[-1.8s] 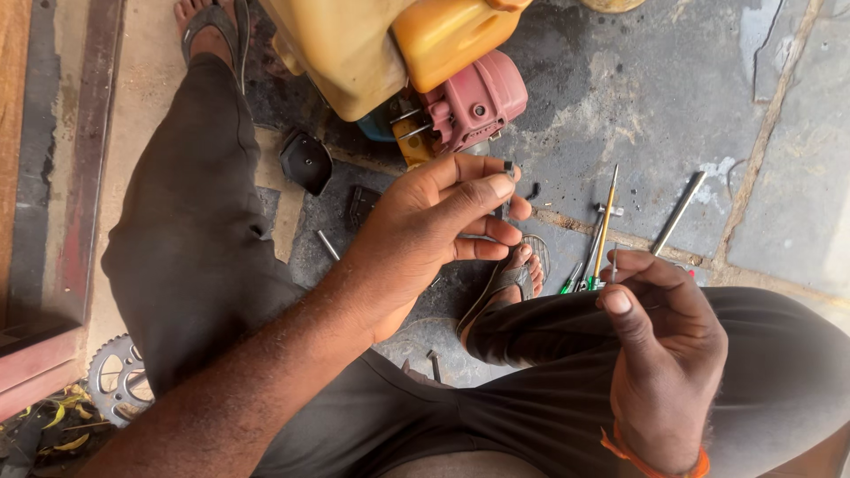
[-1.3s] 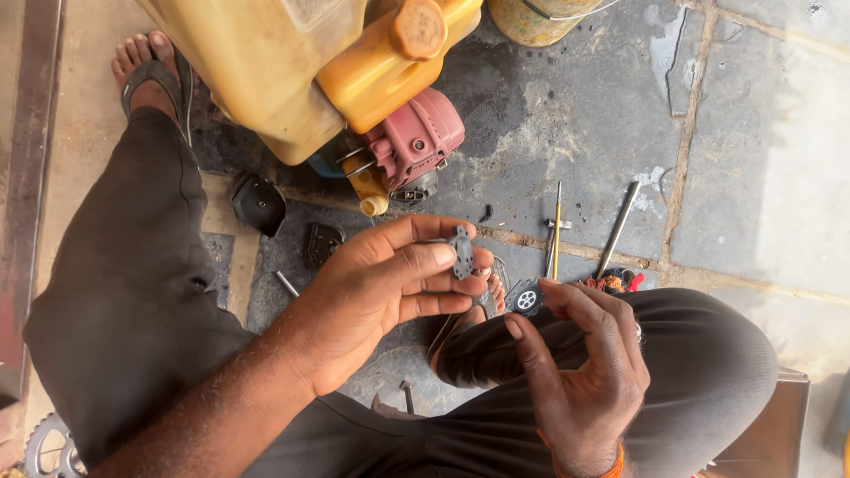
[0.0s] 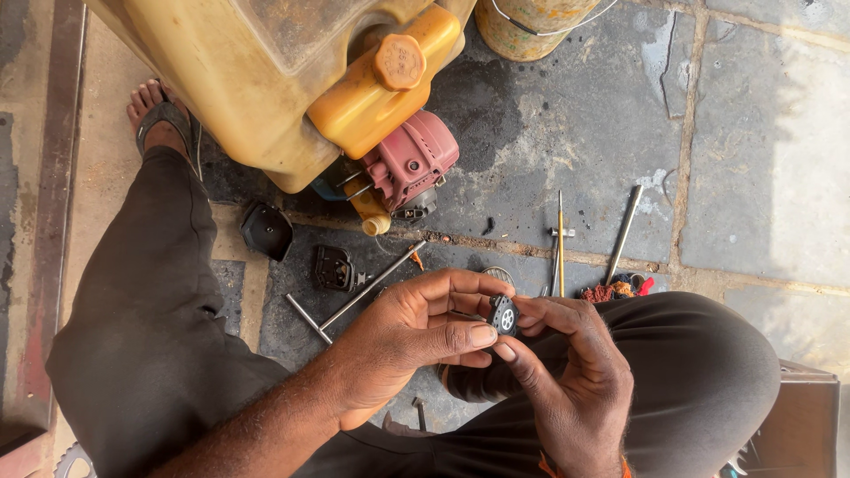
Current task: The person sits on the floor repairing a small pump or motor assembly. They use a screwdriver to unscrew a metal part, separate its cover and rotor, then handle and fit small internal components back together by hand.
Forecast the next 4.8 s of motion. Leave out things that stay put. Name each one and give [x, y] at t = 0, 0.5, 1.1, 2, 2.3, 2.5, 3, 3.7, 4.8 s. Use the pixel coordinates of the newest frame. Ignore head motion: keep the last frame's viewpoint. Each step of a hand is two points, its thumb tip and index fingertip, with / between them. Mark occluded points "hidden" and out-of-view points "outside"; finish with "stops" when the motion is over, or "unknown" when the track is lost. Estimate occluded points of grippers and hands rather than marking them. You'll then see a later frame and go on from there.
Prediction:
black plastic carburetor cover: [498, 315] [501, 328] [484, 329] [491, 332] [489, 333] [484, 331] [492, 333] [495, 341] [493, 347]
black diaphragm with silver disc: [507, 319] [489, 312] [491, 328] [500, 331] [498, 332] [493, 330] [510, 339] [501, 342] [500, 347]
left hand: [485, 331]/[504, 295] [463, 311]/[493, 293] [466, 309]/[496, 312] [473, 315]/[504, 320] [472, 312]/[499, 319] [467, 308]/[496, 317] [478, 321]/[504, 322] [485, 329]/[515, 326] [482, 329]/[519, 330]
right hand: [493, 348]/[517, 303] [481, 368]/[520, 306] [476, 381]/[521, 301] [489, 369]/[520, 343] [485, 372]/[509, 347] [489, 369]/[513, 340] [547, 339]/[542, 320] [512, 348]/[521, 330] [483, 383]/[516, 314]

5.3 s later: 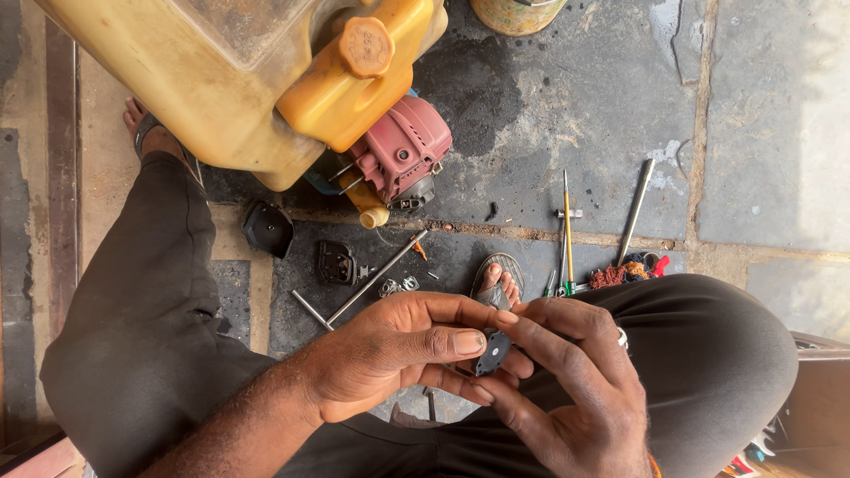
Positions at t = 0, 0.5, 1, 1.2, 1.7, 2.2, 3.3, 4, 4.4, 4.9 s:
black plastic carburetor cover: [485, 352] [483, 338] [483, 335] [482, 331] [482, 335] [483, 337] [485, 311] [497, 319] [493, 324] [479, 330]
black diaphragm with silver disc: [494, 352] [496, 338] [495, 333] [494, 331] [495, 335] [496, 335] [539, 312] [509, 324] [501, 323] [487, 327]
left hand: [469, 332]/[514, 328] [465, 319]/[511, 313] [465, 313]/[510, 309] [464, 312]/[509, 307] [465, 313]/[511, 313] [467, 316]/[513, 312] [465, 304]/[500, 292] [480, 320]/[510, 300] [477, 319]/[508, 304] [466, 311]/[501, 313]
right hand: [480, 381]/[512, 317] [481, 374]/[511, 302] [482, 371]/[512, 297] [482, 372]/[510, 297] [485, 373]/[513, 299] [484, 373]/[515, 299] [579, 326]/[544, 287] [529, 330]/[526, 311] [514, 338]/[519, 300] [482, 378]/[519, 290]

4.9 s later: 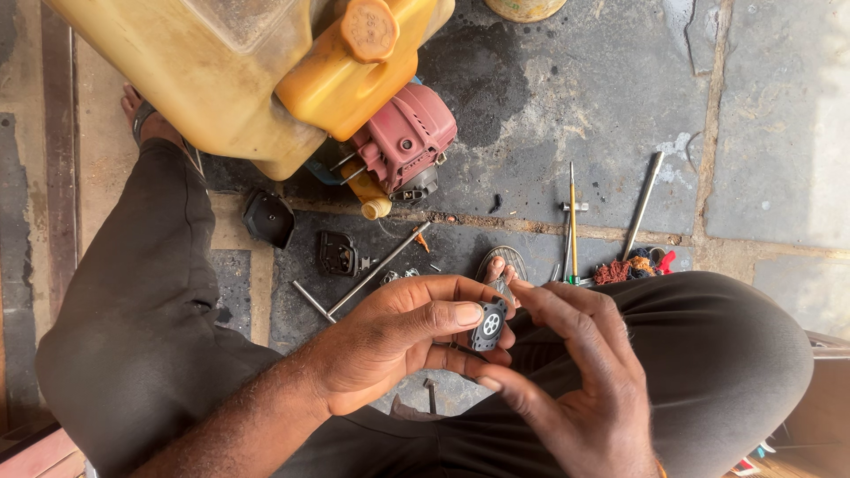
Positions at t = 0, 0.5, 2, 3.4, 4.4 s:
black plastic carburetor cover: [482, 327] [490, 336] [495, 347] [502, 352] [504, 352]
black diaphragm with silver disc: [490, 324] [498, 335] [503, 347] [508, 354] [509, 352]
left hand: [469, 307]/[505, 310] [474, 314]/[515, 314] [479, 324]/[520, 325] [486, 336]/[533, 347] [487, 338]/[524, 355]
right hand: [484, 376]/[524, 287] [489, 372]/[522, 302] [492, 380]/[527, 315] [487, 380]/[537, 316] [484, 386]/[539, 321]

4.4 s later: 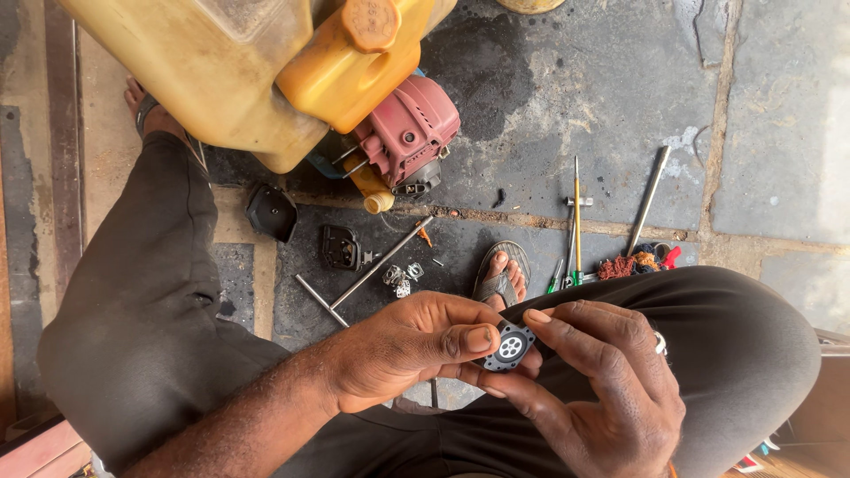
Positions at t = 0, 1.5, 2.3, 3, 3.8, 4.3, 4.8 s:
black plastic carburetor cover: [505, 347] [503, 369] [470, 330] [508, 321] [488, 290] [505, 310] [490, 308]
black diaphragm with silver disc: [510, 347] [508, 370] [473, 329] [505, 331] hidden hidden [495, 307]
left hand: [488, 332]/[525, 349] [482, 353]/[523, 370] [431, 313]/[500, 334] [484, 331]/[514, 332] [488, 326]/[470, 259] [491, 344]/[484, 280] [476, 304]/[514, 312]
right hand: [484, 380]/[541, 315] [476, 401]/[543, 338] [538, 371]/[547, 312] [484, 364]/[533, 290] [554, 314]/[543, 284] [528, 326]/[529, 291] [512, 347]/[545, 284]

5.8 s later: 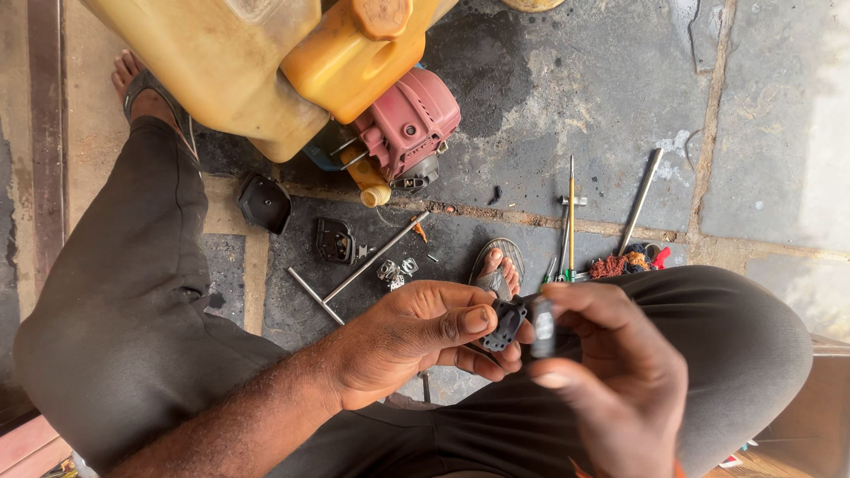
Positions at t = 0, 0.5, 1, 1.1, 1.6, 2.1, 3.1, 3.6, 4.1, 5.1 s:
black plastic carburetor cover: [503, 325] [502, 322] [502, 321] [501, 320] [501, 330] [498, 341] [279, 122] [256, 124] [334, 148] [400, 193]
black diaphragm with silver disc: [542, 327] [578, 310] [508, 321] [507, 320] [506, 330] [503, 340] hidden hidden hidden hidden
left hand: [481, 312]/[518, 339] [477, 306]/[515, 338] [478, 306]/[511, 329] [479, 306]/[512, 327] [482, 319]/[513, 337] [481, 327]/[519, 334] [241, 190]/[340, 142] [200, 176]/[337, 157] [326, 177]/[359, 150] [405, 208]/[423, 207]
right hand: [534, 370]/[560, 291] [581, 346]/[580, 277] [486, 362]/[531, 292] [485, 359]/[532, 290] [488, 371]/[526, 290] [486, 373]/[528, 302] [373, 274]/[372, 254] [356, 324]/[351, 301] [381, 286]/[368, 254] [409, 324]/[395, 326]

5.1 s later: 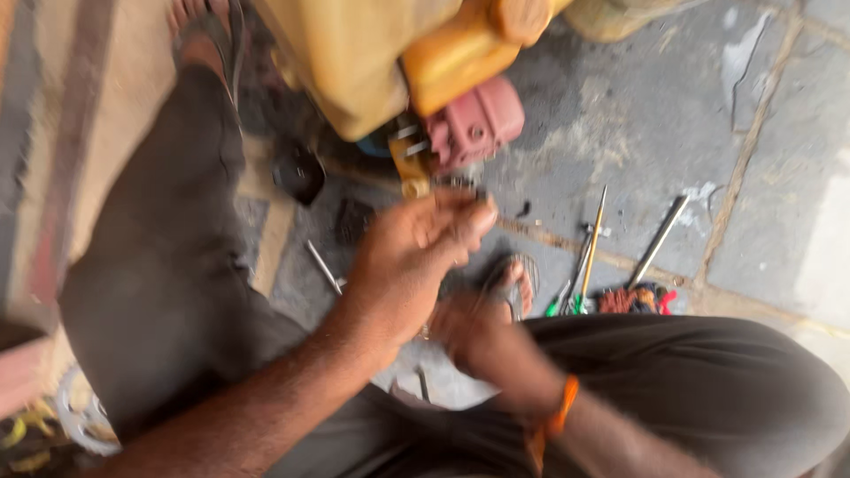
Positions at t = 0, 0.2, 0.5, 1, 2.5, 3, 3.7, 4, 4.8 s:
black plastic carburetor cover: [479, 198] [466, 151] [462, 161] [463, 123] [510, 206] [506, 215] [516, 229] [529, 272] [520, 254]
black diaphragm with silver disc: hidden hidden hidden hidden [515, 205] [512, 216] [522, 228] [533, 273] [527, 253]
silver carburetor plate with holes: [461, 283] [461, 283] hidden hidden [588, 278] [587, 280] [553, 277] [564, 265] [586, 268]
left hand: [489, 216]/[493, 215] [472, 188]/[473, 180] [471, 189]/[485, 185] [461, 125]/[499, 164] [501, 230]/[520, 208] [507, 241]/[516, 222] [513, 252]/[528, 234] [522, 276]/[549, 261] [511, 243]/[541, 250]
right hand: [445, 326]/[428, 325] [539, 250]/[529, 257] [434, 303]/[439, 294] [383, 295]/[395, 277] [630, 259]/[566, 236] [625, 259]/[554, 242] [593, 271]/[541, 241] [603, 256]/[562, 236] [606, 288]/[580, 230]

